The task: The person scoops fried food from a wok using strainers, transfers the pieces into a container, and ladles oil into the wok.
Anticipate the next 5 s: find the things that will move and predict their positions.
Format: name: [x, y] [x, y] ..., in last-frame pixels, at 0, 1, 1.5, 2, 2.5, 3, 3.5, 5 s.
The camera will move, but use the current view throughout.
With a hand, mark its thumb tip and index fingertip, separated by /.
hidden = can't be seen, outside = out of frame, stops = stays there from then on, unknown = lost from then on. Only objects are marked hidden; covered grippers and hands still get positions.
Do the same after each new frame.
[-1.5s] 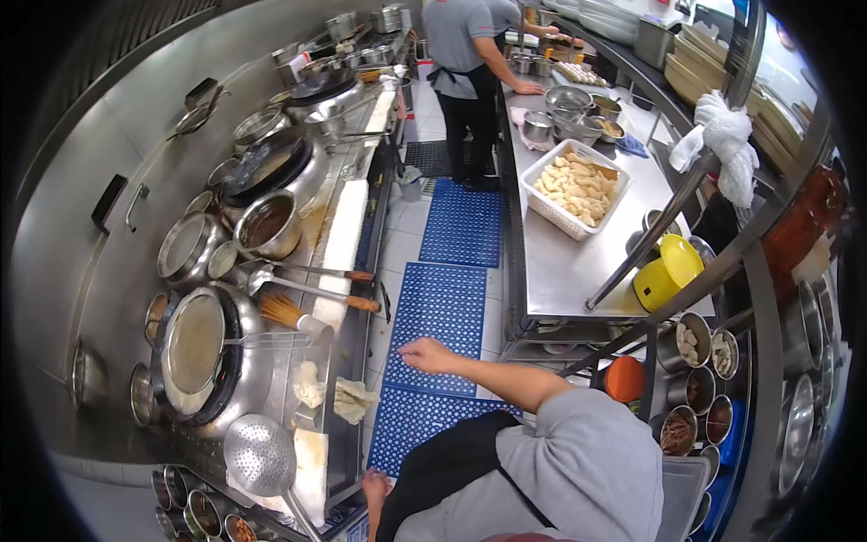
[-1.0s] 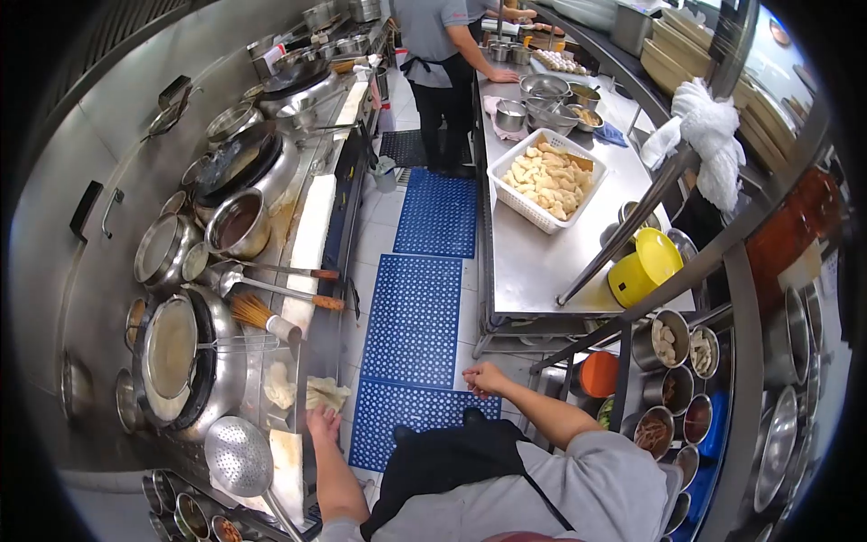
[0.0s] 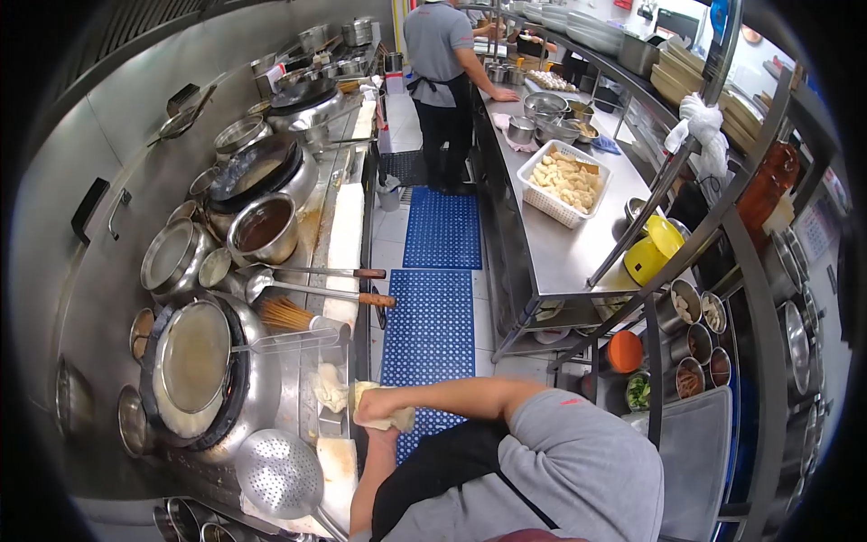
pale yellow rubber glove: [382, 409] [380, 394] [398, 405] [425, 375] stops
left hand: [367, 401]/[378, 390] [361, 380]/[383, 366] [386, 416]/[381, 420] [368, 386]/[367, 390] [357, 407]/[354, 404] [357, 407]/[353, 403] [360, 402]/[353, 396] [369, 413]/[364, 415]
right hand: [359, 421]/[366, 419] [380, 384]/[376, 374] [433, 391]/[428, 387] [545, 273]/[545, 259] [534, 268]/[539, 262] stops

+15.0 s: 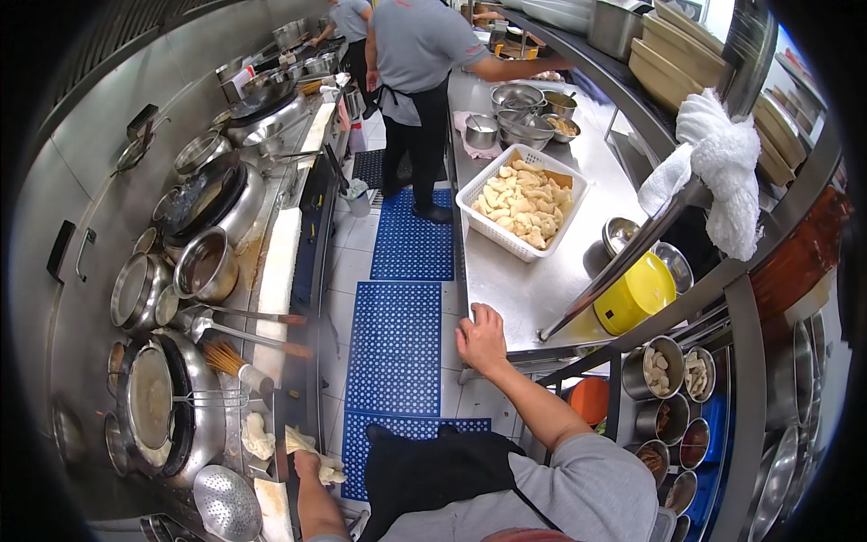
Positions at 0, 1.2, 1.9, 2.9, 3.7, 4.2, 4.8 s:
left hand: [311, 457]/[305, 452] [311, 456]/[306, 454] [313, 455]/[306, 453] [316, 452]/[314, 453] [333, 409]/[310, 406] [309, 385]/[298, 390] [323, 381]/[305, 372]

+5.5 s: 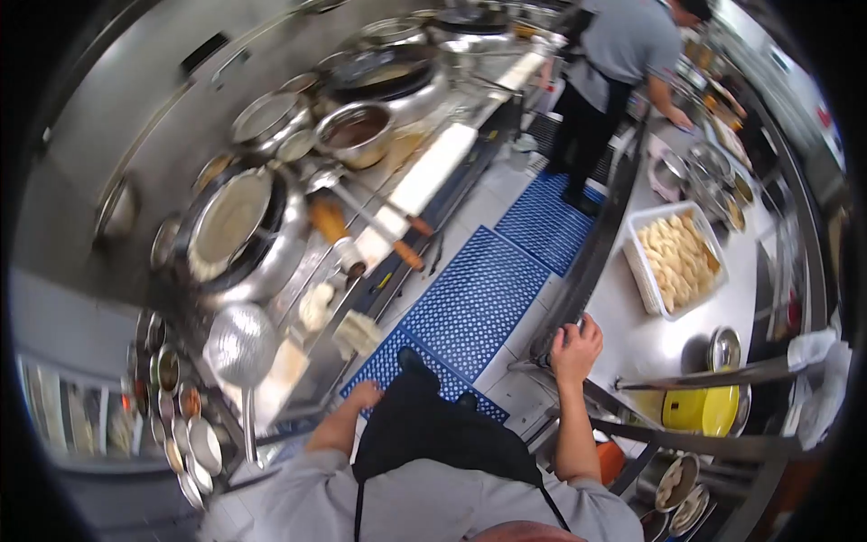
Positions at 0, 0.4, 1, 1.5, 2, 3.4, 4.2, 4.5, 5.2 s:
wire-handled mesh strainer: [230, 217] [230, 217] [235, 220] [224, 169] [192, 223] [240, 188] [166, 194] [189, 217] [218, 191]
left hand: [384, 393]/[379, 391] [392, 396]/[391, 389] [354, 419]/[351, 414] [376, 432]/[373, 431] [359, 428]/[355, 423] [360, 465]/[356, 463] [367, 471]/[362, 468] [366, 465]/[361, 463] [359, 462]/[353, 458]
right hand: [564, 333]/[571, 328] [515, 312]/[520, 323] [308, 248]/[301, 245] [279, 208]/[273, 206] [245, 242]/[240, 241] [274, 233]/[269, 234] [224, 246]/[217, 239] [242, 268]/[237, 263] [271, 239]/[267, 232]

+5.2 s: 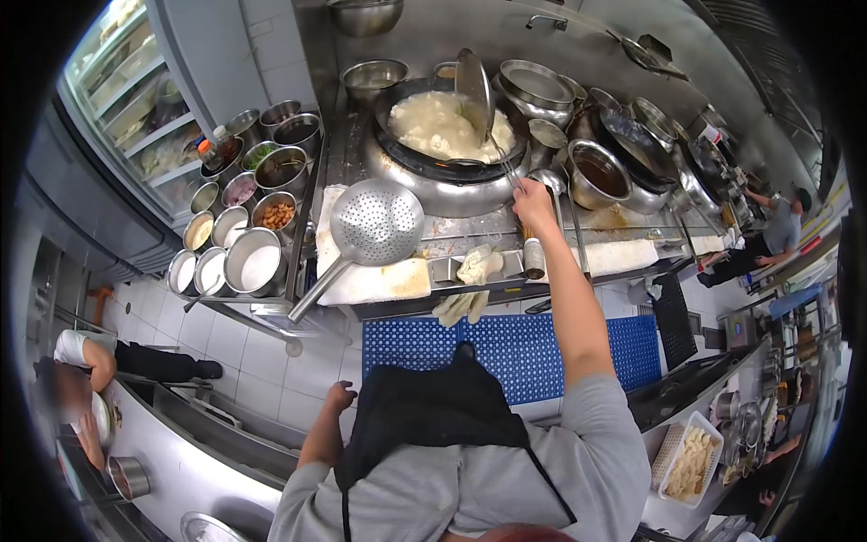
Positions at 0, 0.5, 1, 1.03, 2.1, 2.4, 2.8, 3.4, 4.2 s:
wire-handled mesh strainer: [474, 98] [458, 100] [470, 104] [471, 99] [476, 107] [506, 77] [510, 105] [470, 93] [442, 89]
left hand: [355, 394]/[350, 385] [355, 406]/[349, 398] [360, 394]/[355, 385] [358, 398]/[353, 388] [352, 400]/[347, 392] [352, 398]/[347, 390] [349, 401]/[343, 394] [356, 399]/[350, 390] [372, 361]/[375, 348]
right hand: [519, 192]/[517, 182] [501, 211]/[497, 199] [530, 209]/[524, 198] [532, 209]/[526, 197] [531, 208]/[524, 199] [546, 184]/[545, 172] [523, 192]/[519, 187] [537, 192]/[529, 189] [516, 193]/[507, 187]

